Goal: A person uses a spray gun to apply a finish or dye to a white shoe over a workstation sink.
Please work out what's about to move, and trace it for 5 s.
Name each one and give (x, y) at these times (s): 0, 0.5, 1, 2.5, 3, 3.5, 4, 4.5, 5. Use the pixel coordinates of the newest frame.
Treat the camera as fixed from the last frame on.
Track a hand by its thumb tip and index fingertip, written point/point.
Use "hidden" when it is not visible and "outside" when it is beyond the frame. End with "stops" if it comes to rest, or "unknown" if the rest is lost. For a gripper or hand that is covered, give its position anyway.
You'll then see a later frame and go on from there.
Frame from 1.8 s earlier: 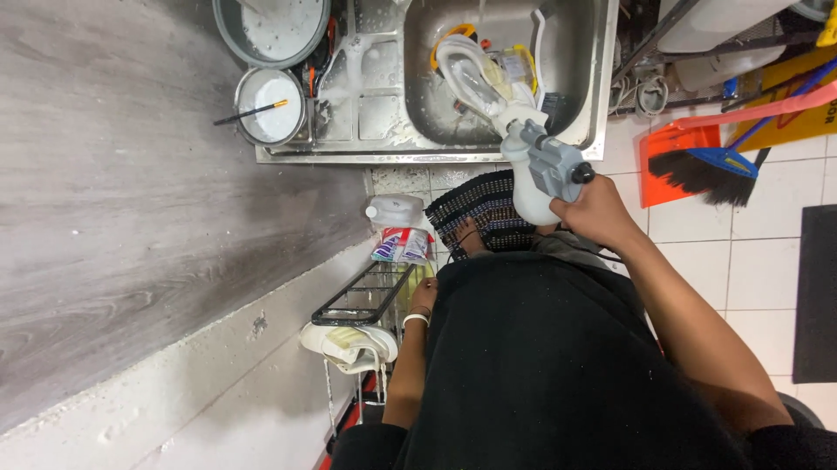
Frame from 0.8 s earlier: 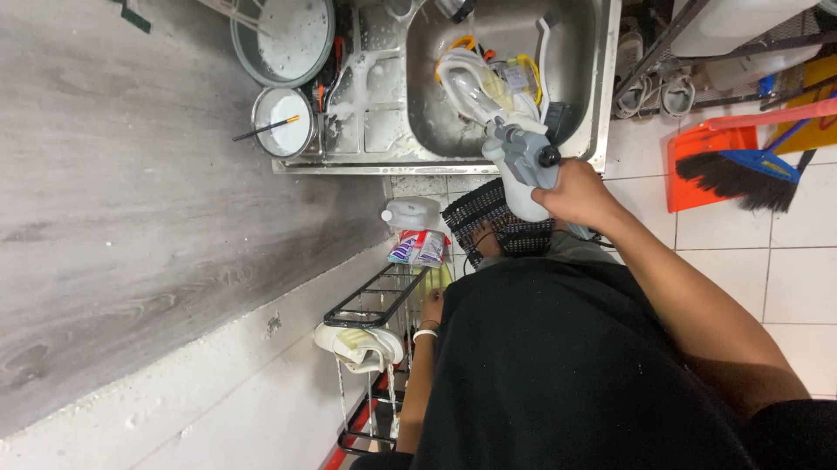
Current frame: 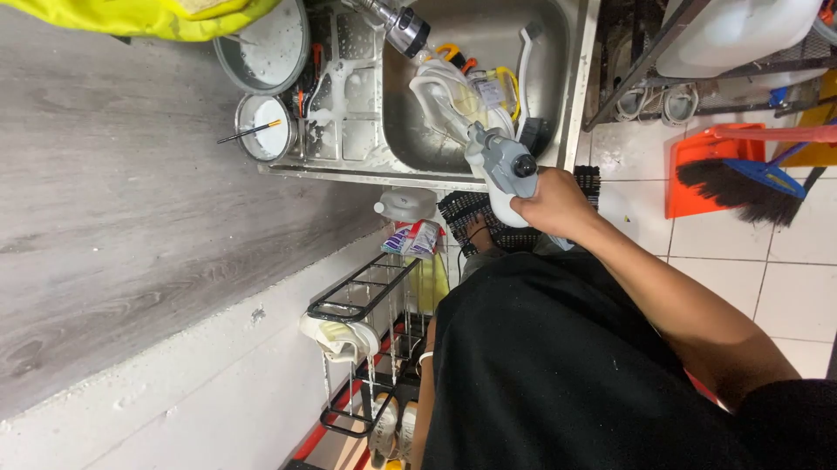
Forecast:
gray spray gun with white bottle: (506, 167) (479, 186) (438, 198) (457, 224) (532, 282) (500, 237) (485, 239) (490, 221) (487, 209)
white sneaker with cream stripes: (451, 101) (451, 101) (451, 101) (451, 101) (462, 124) (429, 138) stops
left hand: (438, 303)/(441, 306) (437, 307)/(438, 307) (418, 298)/(423, 298) (385, 260)/(394, 245) (421, 98)/(429, 94) (428, 182)/(404, 154) stops
right hand: (515, 195)/(530, 214) (486, 216)/(500, 229) (448, 233)/(464, 239) (458, 259)/(469, 275) (530, 318)/(538, 311) (498, 272)/(500, 285) (488, 267)/(501, 269) (492, 249)/(505, 253) (489, 237)/(507, 241)

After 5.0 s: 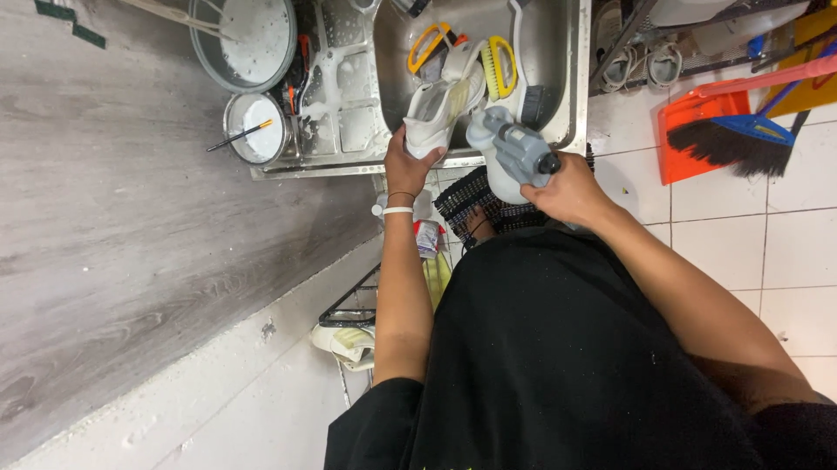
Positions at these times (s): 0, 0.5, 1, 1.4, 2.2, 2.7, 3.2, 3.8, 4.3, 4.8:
gray spray gun with white bottle: (515, 155) (510, 152) (509, 145) (508, 145) (502, 151) (477, 154) (471, 157) (481, 163) (483, 162) (497, 154)
white sneaker with cream stripes: (439, 107) (442, 108) (441, 108) (441, 107) (439, 111) (430, 114) (424, 117) (425, 119) (427, 118) (437, 113)
left hand: (445, 149)/(405, 125) (446, 150)/(407, 125) (446, 150)/(406, 125) (446, 150)/(406, 125) (446, 150)/(407, 125) (444, 152)/(408, 123) (442, 152)/(408, 125) (443, 152)/(408, 124) (449, 147)/(415, 118) (452, 149)/(422, 114)
right hand: (521, 186)/(541, 186) (518, 177)/(537, 193) (517, 172)/(534, 191) (517, 174)/(535, 195) (513, 178)/(529, 197) (489, 186)/(511, 207) (487, 188)/(507, 206) (496, 197)/(512, 213) (497, 197)/(513, 215) (511, 192)/(527, 212)

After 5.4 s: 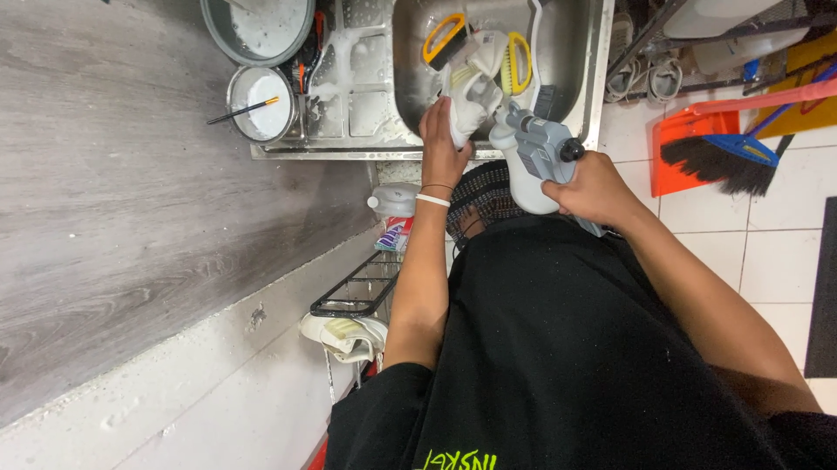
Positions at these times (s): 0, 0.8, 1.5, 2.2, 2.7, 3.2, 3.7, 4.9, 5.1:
gray spray gun with white bottle: (538, 153) (539, 156) (546, 152) (544, 152) (550, 155) (561, 162) (602, 184) (571, 183) (569, 182)
white sneaker with cream stripes: (472, 94) (474, 93) (477, 90) (477, 88) (477, 89) (475, 90) (484, 79) (442, 99) (445, 100)
left hand: (466, 143)/(448, 98) (467, 144)/(452, 98) (473, 144)/(467, 101) (471, 143)/(467, 99) (471, 144)/(466, 100) (470, 132)/(458, 94) (467, 83)/(486, 97) (488, 138)/(472, 113) (491, 139)/(473, 110)
right hand: (547, 186)/(562, 208) (550, 190)/(566, 211) (557, 187)/(572, 209) (557, 185)/(571, 207) (562, 189)/(576, 211) (568, 192)/(580, 216) (606, 217)/(617, 237) (575, 209)/(584, 229) (570, 214)/(578, 233)

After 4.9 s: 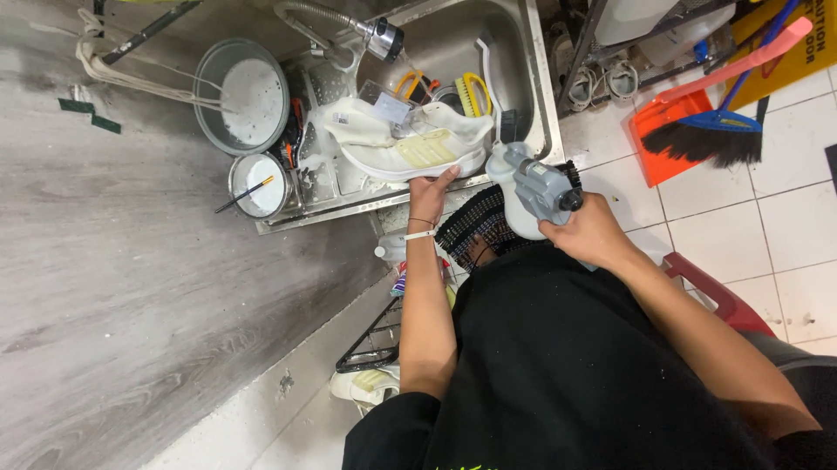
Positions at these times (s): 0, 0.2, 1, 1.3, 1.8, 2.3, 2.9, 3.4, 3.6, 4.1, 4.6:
gray spray gun with white bottle: (535, 189) (533, 189) (534, 190) (537, 187) (539, 181) (539, 185) (540, 185) (522, 197) (515, 194) (508, 190) (497, 195)
left hand: (459, 167)/(441, 149) (461, 168)/(441, 147) (463, 174)/(442, 153) (460, 176)/(441, 158) (459, 178)/(438, 155) (456, 181)/(436, 157) (455, 183)/(437, 162) (461, 182)/(444, 161) stops
right hand: (546, 212)/(559, 228) (543, 217)/(555, 233) (541, 218)/(558, 232) (546, 214)/(557, 229) (546, 217)/(557, 233) (548, 216)/(559, 238) (547, 217)/(559, 239) (532, 223)/(547, 240) (523, 217)/(543, 231) (520, 217)/(541, 231) (505, 220)/(526, 222)

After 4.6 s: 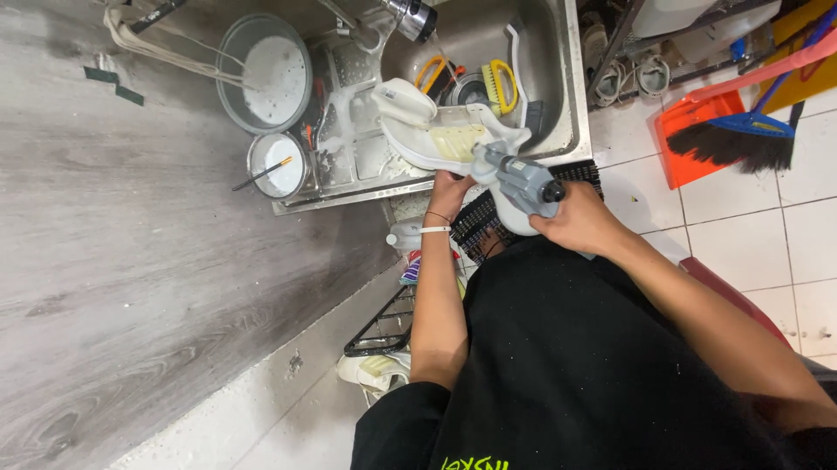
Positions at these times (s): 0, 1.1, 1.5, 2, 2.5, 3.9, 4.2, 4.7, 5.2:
gray spray gun with white bottle: (522, 185) (481, 184) (482, 181) (479, 180) (483, 176) (489, 210) (499, 196) (518, 174) (577, 190)
white sneaker with cream stripes: (446, 136) (455, 122) (456, 120) (457, 117) (453, 115) (430, 153) (438, 153) (439, 150) (473, 126)
left hand: (484, 175)/(467, 147) (482, 166)/(465, 142) (482, 166)/(467, 141) (480, 164)/(467, 140) (476, 167)/(465, 142) (406, 156)/(430, 157) (412, 145)/(436, 154) (400, 233)/(404, 227) (525, 156)/(506, 108)
right hand: (529, 211)/(550, 214) (499, 212)/(519, 216) (501, 212)/(519, 215) (494, 209)/(515, 213) (501, 209)/(516, 211) (503, 236)/(525, 243) (501, 230)/(523, 218) (532, 225)/(550, 202) (578, 227)/(588, 238)

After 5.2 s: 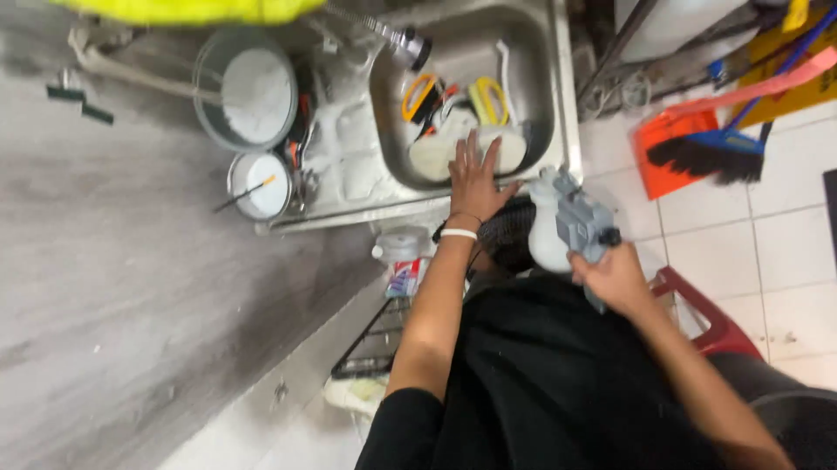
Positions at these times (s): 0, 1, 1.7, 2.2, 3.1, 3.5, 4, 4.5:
gray spray gun with white bottle: (570, 223) (529, 213) (524, 205) (513, 208) (502, 216) (523, 206) (536, 199) (546, 195)
white sneaker with cream stripes: (464, 149) (440, 163) (423, 152) (422, 147) (428, 153) (413, 150) (413, 159) (409, 162)
left hand: (518, 183)/(500, 137) (461, 195)/(417, 154) (433, 175)/(392, 152) (373, 182)/(376, 172) (371, 193)/(386, 179) (356, 202)/(371, 181) (351, 204)/(364, 180) (349, 207)/(365, 183)
right hand: (571, 261)/(581, 272) (538, 243)/(553, 218) (535, 233)/(558, 247) (524, 241)/(546, 248) (515, 246)/(533, 251) (525, 239)/(545, 245) (544, 234)/(563, 242) (552, 227)/(571, 243)

